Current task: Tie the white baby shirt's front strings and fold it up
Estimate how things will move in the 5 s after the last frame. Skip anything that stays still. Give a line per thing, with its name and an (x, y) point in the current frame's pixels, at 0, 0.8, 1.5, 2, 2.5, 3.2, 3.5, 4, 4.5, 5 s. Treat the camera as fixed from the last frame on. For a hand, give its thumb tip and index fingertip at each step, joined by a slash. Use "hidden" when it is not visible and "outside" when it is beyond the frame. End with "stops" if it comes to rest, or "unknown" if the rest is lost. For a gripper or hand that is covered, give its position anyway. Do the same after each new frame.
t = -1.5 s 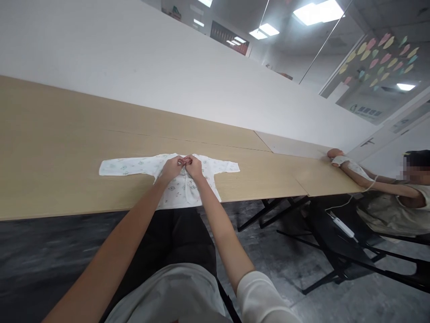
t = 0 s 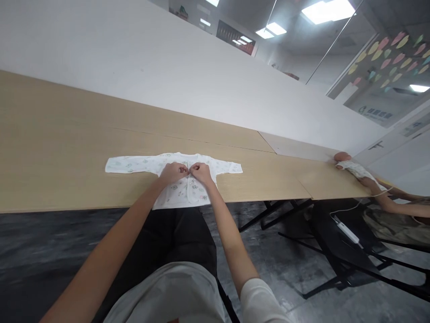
left hand: (188, 172)/(187, 174) (186, 171)/(187, 173) (187, 171)/(186, 174) (187, 170)/(189, 170) (189, 178)/(186, 181) (189, 181)/(187, 184) (190, 182)/(187, 184) (190, 181)/(190, 182) (192, 188)/(194, 184) (200, 216)/(203, 216)
right hand: (192, 170)/(190, 171) (191, 172)/(189, 172) (192, 171)/(187, 171) (189, 168)/(188, 165) (193, 170)/(191, 165) (191, 183)/(190, 184) (191, 182)/(190, 184) (194, 182)/(191, 177) (193, 181)/(192, 176) (193, 182)/(187, 175)

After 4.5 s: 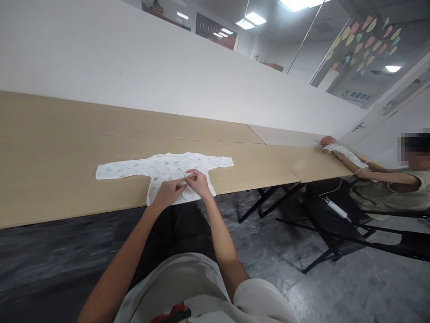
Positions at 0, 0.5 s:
left hand: (186, 185)/(187, 181) (196, 210)/(199, 210)

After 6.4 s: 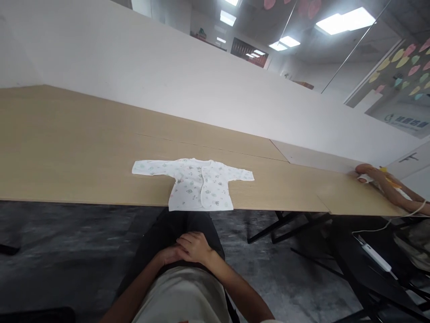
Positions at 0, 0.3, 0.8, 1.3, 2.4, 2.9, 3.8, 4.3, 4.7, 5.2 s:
left hand: (189, 251)/(191, 248) (201, 260)/(208, 252) (189, 171)/(187, 166) (198, 161)/(202, 159) (197, 163)/(201, 162) (198, 162)/(200, 162) (198, 162)/(199, 162) (196, 166)/(196, 166) (195, 172)/(197, 172) (200, 174)/(200, 173)
right hand: (172, 252)/(173, 246) (199, 174)/(197, 179) (201, 167)/(204, 165) (200, 163)/(201, 164) (205, 164)/(201, 160) (204, 165)/(200, 160) (203, 165)/(202, 160) (203, 165)/(199, 166) (201, 165)/(197, 166) (200, 172)/(199, 169)

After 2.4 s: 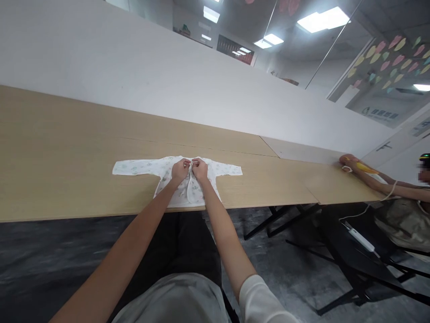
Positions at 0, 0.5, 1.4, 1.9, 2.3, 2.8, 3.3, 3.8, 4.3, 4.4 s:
left hand: (187, 164)/(191, 163) (188, 164)/(191, 163) (187, 164)/(189, 163) (186, 168)/(187, 168) (185, 174)/(188, 174) (191, 175)/(191, 175) (188, 175)/(189, 174) stops
right hand: (196, 165)/(191, 161) (194, 166)/(191, 161) (193, 166)/(193, 161) (194, 166)/(189, 167) (191, 166)/(187, 168) (190, 174)/(189, 170) (194, 174)/(191, 169) (195, 172)/(191, 168) (193, 175)/(189, 169) (192, 175)/(190, 169)

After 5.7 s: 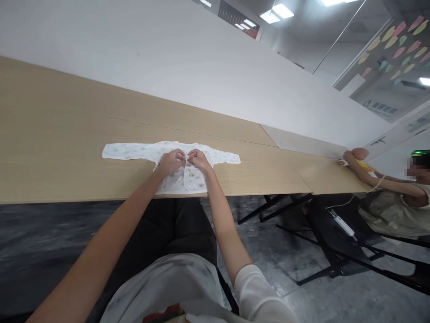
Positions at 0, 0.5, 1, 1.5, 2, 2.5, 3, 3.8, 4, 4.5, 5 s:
left hand: (184, 162)/(184, 157) (182, 160)/(186, 159) (183, 160)/(185, 160) (183, 159)/(184, 160) (181, 166)/(186, 170) (188, 170)/(187, 171) stops
right hand: (189, 159)/(188, 155) (190, 159)/(189, 155) (189, 159)/(187, 154) (189, 158)/(186, 151) (187, 168)/(186, 159) stops

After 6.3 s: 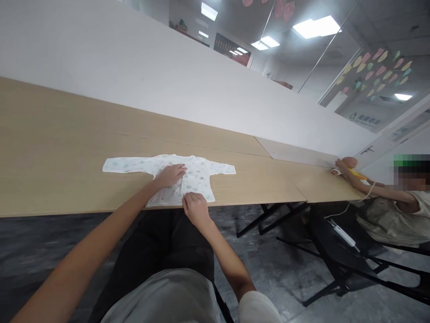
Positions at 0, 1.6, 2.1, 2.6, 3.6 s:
white patterned baby shirt: (183, 179) (181, 179) (176, 137) (178, 180) (177, 175)
left hand: (184, 171)/(187, 170) (155, 160)/(149, 156) (135, 131)/(128, 132) (122, 184)/(126, 185) (108, 174)/(106, 168)
right hand: (183, 199)/(183, 202) (209, 162)/(210, 162) unknown

